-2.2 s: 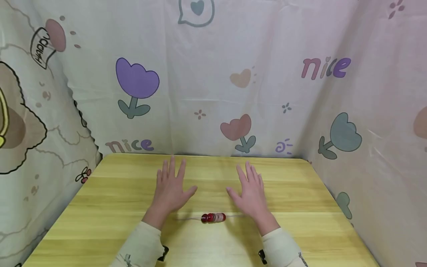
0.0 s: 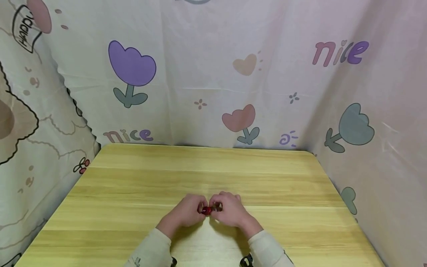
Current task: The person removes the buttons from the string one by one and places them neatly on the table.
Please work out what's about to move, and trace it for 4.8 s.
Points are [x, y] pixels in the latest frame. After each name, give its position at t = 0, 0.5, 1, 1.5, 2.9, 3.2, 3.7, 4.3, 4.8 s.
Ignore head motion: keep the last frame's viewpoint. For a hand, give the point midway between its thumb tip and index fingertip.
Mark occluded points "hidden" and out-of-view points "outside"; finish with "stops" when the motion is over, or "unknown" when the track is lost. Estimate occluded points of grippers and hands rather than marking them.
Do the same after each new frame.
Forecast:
dark red button: [204, 211] [203, 210] [202, 208] [201, 208] [206, 198] [207, 198] [207, 198] [203, 197] [197, 195]
bright red button: [207, 211] [205, 210] [204, 208] [203, 208] [208, 198] stops
left hand: [200, 216] [200, 216] [200, 215] [199, 213] [199, 201] [203, 201] [204, 204] [200, 201] [193, 199]
right hand: [206, 214] [206, 213] [203, 214] [203, 214] [209, 204] stops

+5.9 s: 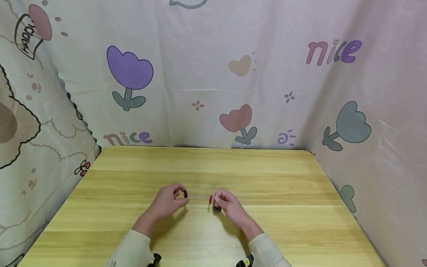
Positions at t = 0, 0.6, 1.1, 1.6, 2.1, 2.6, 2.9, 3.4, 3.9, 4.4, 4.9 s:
dark red button: [185, 194] [179, 199] [175, 204] [173, 208] [173, 209] stops
left hand: [182, 199] [176, 204] [171, 210] [170, 214] [169, 214] [168, 214] [168, 214] [171, 206] [183, 199] [194, 199] [204, 203]

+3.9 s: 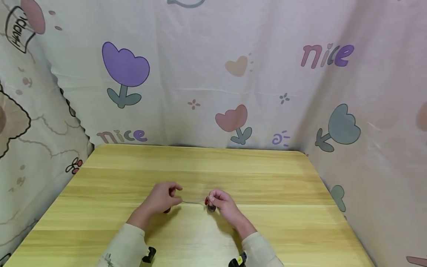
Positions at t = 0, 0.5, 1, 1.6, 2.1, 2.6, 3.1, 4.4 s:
bright red button: [207, 201] [207, 200] [207, 201] [206, 201] [201, 198] [200, 196] [198, 196] [183, 194]
left hand: [177, 197] [188, 198] [198, 202] [199, 205] [193, 201] [196, 201] [194, 201] [179, 199]

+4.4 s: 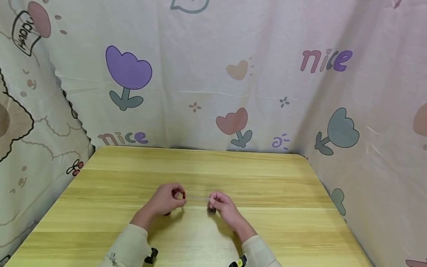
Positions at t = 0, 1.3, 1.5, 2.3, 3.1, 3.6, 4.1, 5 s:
bright red button: [184, 196] [164, 200] [162, 202] [154, 206] [154, 210] stops
left hand: [180, 201] [160, 205] [157, 207] [149, 213] [150, 215] [148, 215] [149, 213] [172, 199]

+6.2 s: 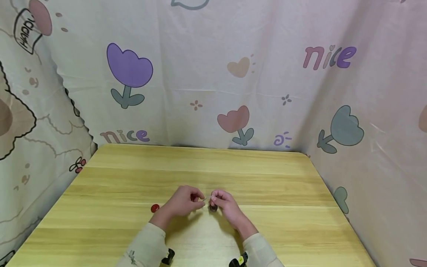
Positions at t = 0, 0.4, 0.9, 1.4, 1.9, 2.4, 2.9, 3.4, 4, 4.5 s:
left hand: [200, 204] [197, 203] [191, 197] [184, 192] [172, 186] [166, 185] [163, 183] [165, 182] stops

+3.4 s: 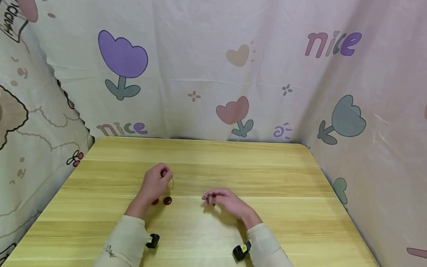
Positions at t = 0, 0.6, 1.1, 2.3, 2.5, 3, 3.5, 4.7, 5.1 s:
left hand: [164, 175] [163, 175] [166, 175] [166, 174] [166, 174] [164, 173] [173, 175] [186, 186] [188, 184]

